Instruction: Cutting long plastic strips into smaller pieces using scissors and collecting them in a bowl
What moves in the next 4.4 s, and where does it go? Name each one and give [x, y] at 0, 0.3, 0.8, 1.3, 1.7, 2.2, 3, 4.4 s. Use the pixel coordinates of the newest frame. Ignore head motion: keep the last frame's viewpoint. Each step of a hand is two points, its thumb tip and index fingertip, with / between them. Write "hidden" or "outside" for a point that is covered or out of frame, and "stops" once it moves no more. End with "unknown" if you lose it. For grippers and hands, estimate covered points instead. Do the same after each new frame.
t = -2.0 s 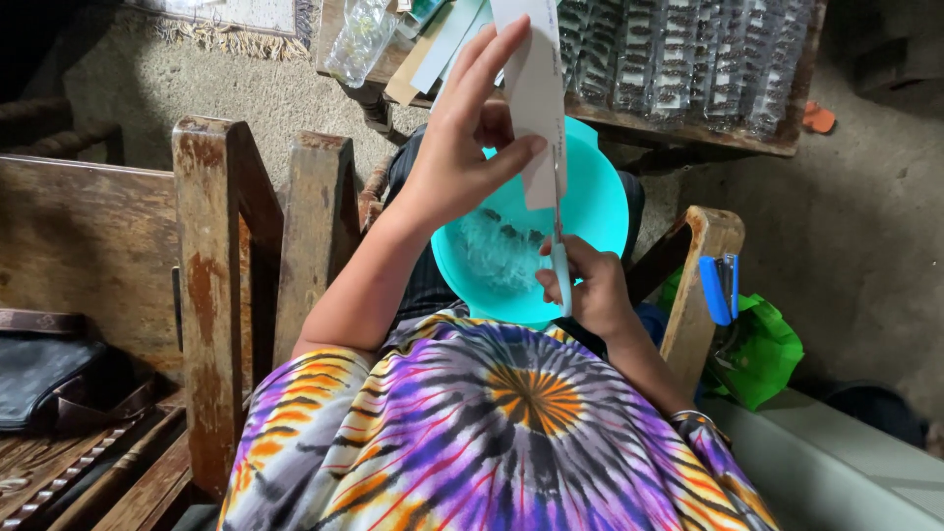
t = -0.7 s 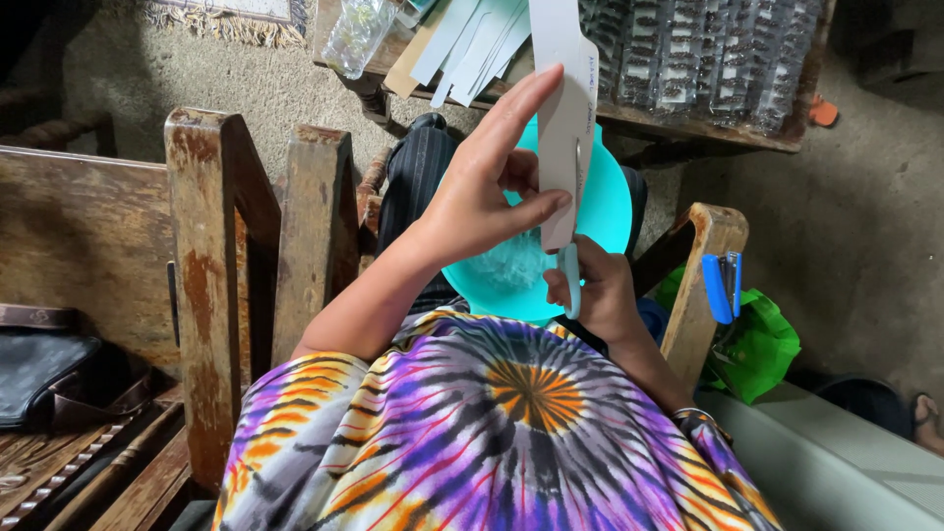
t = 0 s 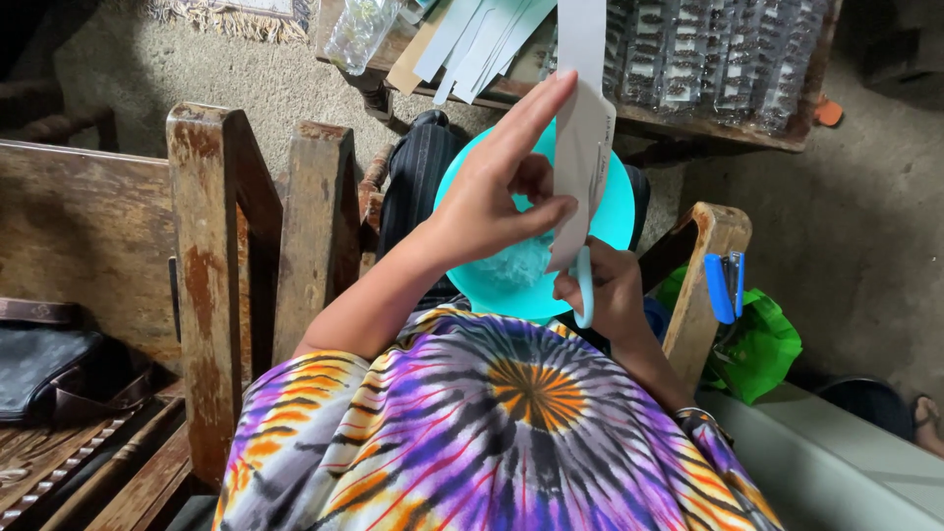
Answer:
light blue scissors: [587, 243] [585, 242] [582, 244] [596, 264] [590, 263] [582, 238] [579, 243] [563, 248]
white strip with rounded end: [581, 118] [585, 116] [586, 118] [611, 108] [598, 100] [581, 79] [570, 81] [531, 67]
left hand: [561, 202]/[574, 80] [567, 202]/[573, 81] [569, 206]/[576, 89] [585, 237]/[600, 128] [582, 231]/[589, 122] [569, 151]/[598, 102] [575, 174]/[559, 118] [552, 153]/[544, 162]
right hand: [555, 279]/[555, 268] [555, 277]/[552, 271] [551, 273]/[561, 272] [564, 269]/[562, 258] [566, 267]/[563, 263] [555, 265]/[557, 266] [547, 262]/[560, 265] [534, 244]/[540, 252]

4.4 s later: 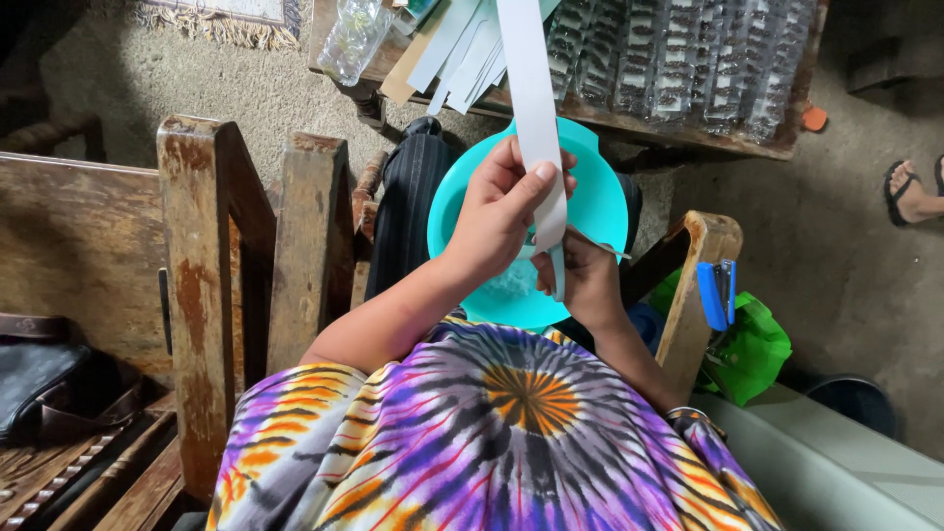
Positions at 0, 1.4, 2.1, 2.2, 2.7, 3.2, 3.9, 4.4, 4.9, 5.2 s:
light blue scissors: [561, 258] [693, 183] [667, 28] outside outside outside outside outside outside outside
white strip with rounded end: [529, 81] [429, 75] outside outside outside outside outside outside outside outside
thin white offcut strip: hidden hidden hidden hidden hidden [514, 57] outside [590, 4] outside outside
left hand: [551, 167]/[542, 175] [462, 121]/[466, 108] [451, 58]/[459, 41] [449, 48]/[453, 33] [472, 44]/[480, 47] [455, 33]/[463, 20] [437, 48]/[436, 52] [415, 78]/[410, 89] [345, 70]/[346, 68] [429, 38]/[398, 26]
right hand: [532, 254]/[538, 262] [596, 206]/[637, 158] [587, 70]/[590, 53] [603, 24]/[615, 19] [507, 69]/[514, 29] [519, 44]/[531, 11] outside outside outside outside

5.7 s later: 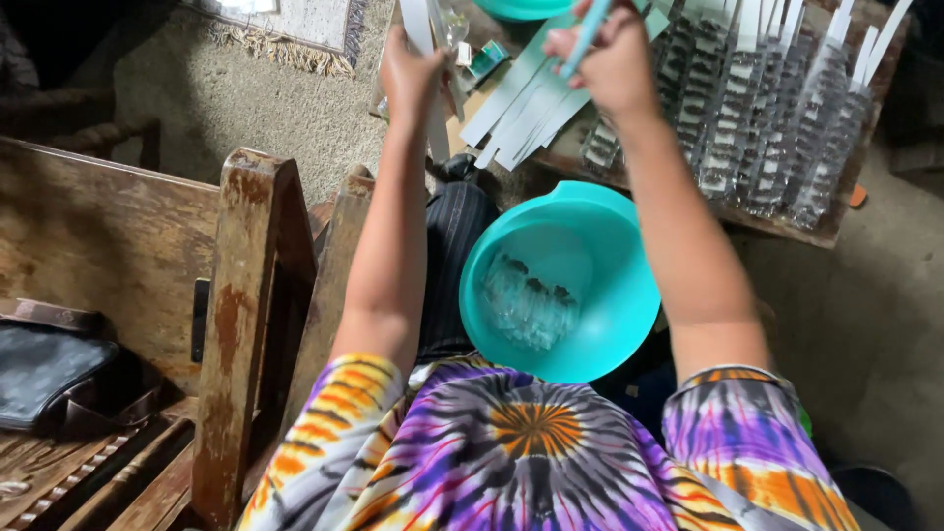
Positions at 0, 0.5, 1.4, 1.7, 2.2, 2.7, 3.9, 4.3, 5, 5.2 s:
light blue scissors: [590, 27] [725, 125] [717, 72] [716, 81] [729, 82] [713, 66] [753, 93] [741, 107] [735, 119] [729, 122]
white strip with rounded end: [423, 44] [495, 79] [701, 120] stops
thin white offcut strip: [440, 37] [492, 51] stops
plain white strip: hidden hidden hidden hidden hidden [647, 98] [684, 104] stops
brown cardboard strip: [466, 119] [466, 119] [466, 119] [466, 119] [466, 119] [466, 119] [604, 44] [461, 84] [453, 113] [471, 88]
left hand: [448, 53]/[421, 34] [496, 93]/[500, 88] [508, 89]/[506, 74] [491, 88]/[502, 86] [500, 66]/[511, 68] [603, 93]/[617, 87] [560, 64]/[579, 51] [418, 33]/outside [418, 54]/[412, 48] [443, 61]/[428, 31]
right hand: [556, 33]/[573, 18] [642, 158]/[671, 129] [673, 96]/[696, 84] [672, 104]/[691, 93] [690, 102]/[711, 91] [668, 81]/[687, 65] [700, 112]/[722, 101] [688, 123]/[710, 116] [684, 135]/[703, 129] [679, 138]/[698, 132]

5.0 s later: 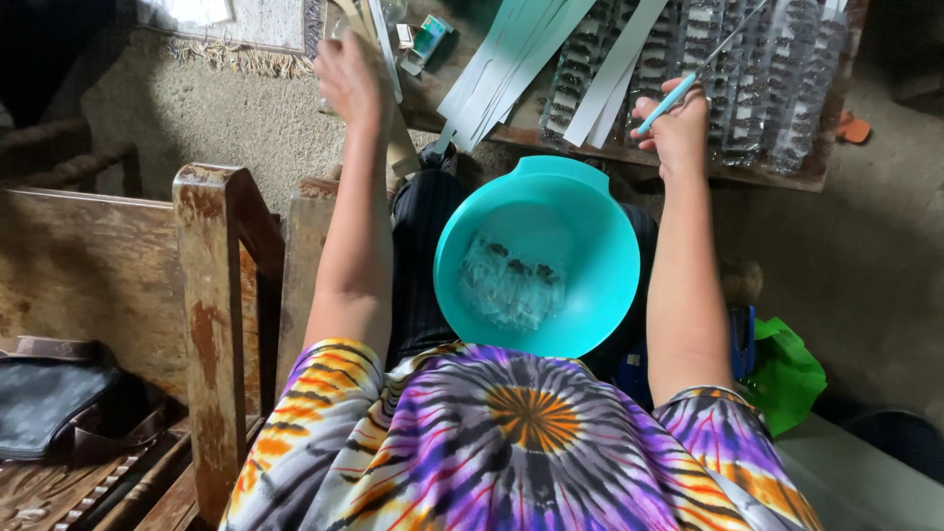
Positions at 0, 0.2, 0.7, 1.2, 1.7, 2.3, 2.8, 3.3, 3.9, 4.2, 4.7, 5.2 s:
light blue scissors: [693, 77] [688, 80] [690, 83] [685, 90] [678, 89] [667, 122] [628, 182] [705, 161] [698, 7] [656, 15] [645, 13] [630, 21]
brown cardboard strip: [392, 111] [403, 76] stops
white strip with narrow tail: hidden hidden hidden hidden hidden [574, 63] [598, 139] [635, 156] [642, 58] [614, 73] [621, 73] [614, 89]
bunch of white strips: [513, 62] [513, 62] [513, 62] [513, 62] [513, 62] [513, 62] [513, 62] [513, 62] [513, 62] [513, 62] outside outside
left hand: [363, 52]/[355, 46] [392, 55]/[371, 27] [380, 40]/[371, 13] [465, 57]/[471, 51] [461, 51]/[474, 48] [576, 75]/[567, 27] [588, 179]/[599, 129] [600, 207]/[618, 180] [506, 76]/[517, 68] [533, 90]/[510, 47] [491, 57]/[500, 40] [530, 67]/[508, 13]
right hand: [643, 101]/[662, 92] [638, 104]/[658, 95] [640, 109]/[660, 98] [638, 112]/[661, 99] [641, 108]/[654, 110] [624, 161]/[649, 124] [594, 218]/[589, 226] [630, 185]/[658, 174] [701, 22]/outside [637, 36]/[667, 39] [643, 35]/[666, 25] [637, 34]/[659, 11]

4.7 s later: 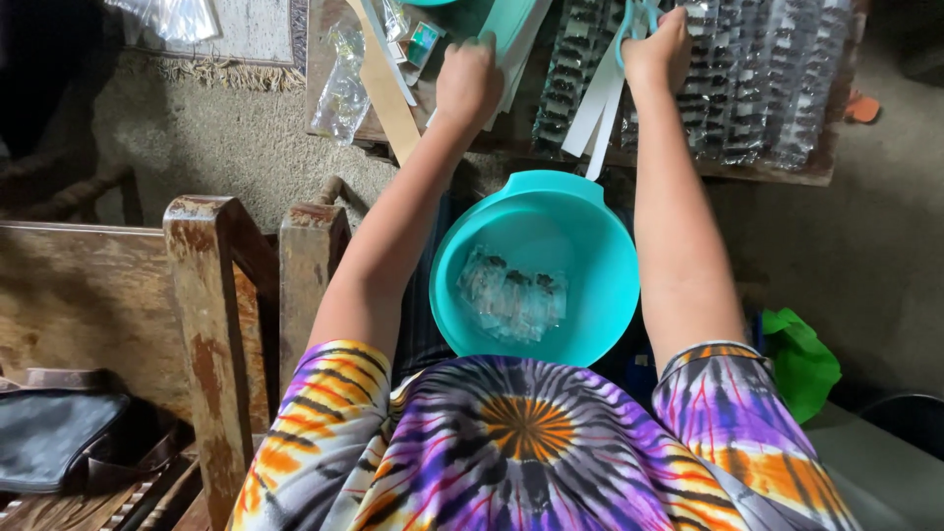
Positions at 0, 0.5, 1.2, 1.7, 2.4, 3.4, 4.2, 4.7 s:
light blue scissors: [637, 18] [622, 26] [602, 30] [595, 28] [667, 37] [643, 41] [551, 38] [588, 40]
white strip with narrow tail: [615, 81] [609, 97] [569, 82] [553, 76] [607, 81] [590, 85] hidden hidden
bunch of white strips: [509, 37] [514, 38] [519, 53] [523, 49] [510, 30] [462, 96] [411, 111] [472, 103]
left hand: [478, 74]/[486, 55] [520, 80]/[493, 28] [464, 53]/[479, 43] [514, 62]/[497, 22] [507, 49]/[507, 44] [508, 49]/[511, 53] [445, 68]/[453, 74] [500, 89]/[517, 54]
right hand: [636, 41]/[660, 30] [629, 40]/[652, 15] [607, 24]/[618, 15] [597, 8]/[592, 18] [651, 18]/[679, 9] [628, 27]/[650, 17] [530, 32]/[549, 32] [573, 46]/[573, 56]

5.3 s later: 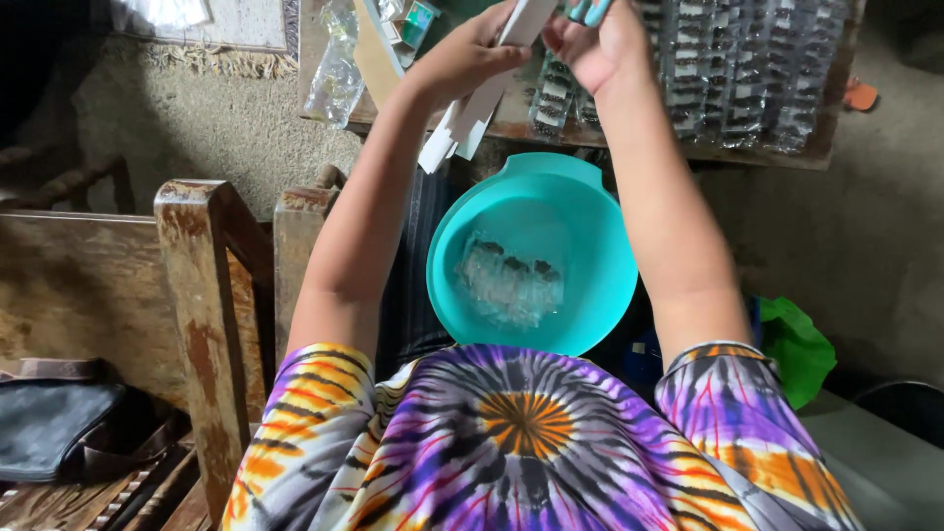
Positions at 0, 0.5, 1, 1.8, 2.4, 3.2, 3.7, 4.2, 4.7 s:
light blue scissors: [593, 10] hidden hidden [628, 8] [570, 165] [597, 194] [539, 243] stops
bunch of white strips: [494, 71] [502, 75] [497, 75] [427, 166] stops
wide white strip: hidden hidden [493, 35] [520, 65] [495, 56] [505, 118] [486, 130] [498, 140] [495, 141]
left hand: [528, 57]/[539, 15] [512, 27]/[503, 47] [494, 29]/[474, 16] [513, 48]/[515, 40] [520, 66]/[517, 68] [514, 165]/[473, 53] [493, 166]/[449, 57] [498, 180]/[464, 68] [493, 184]/[466, 72]

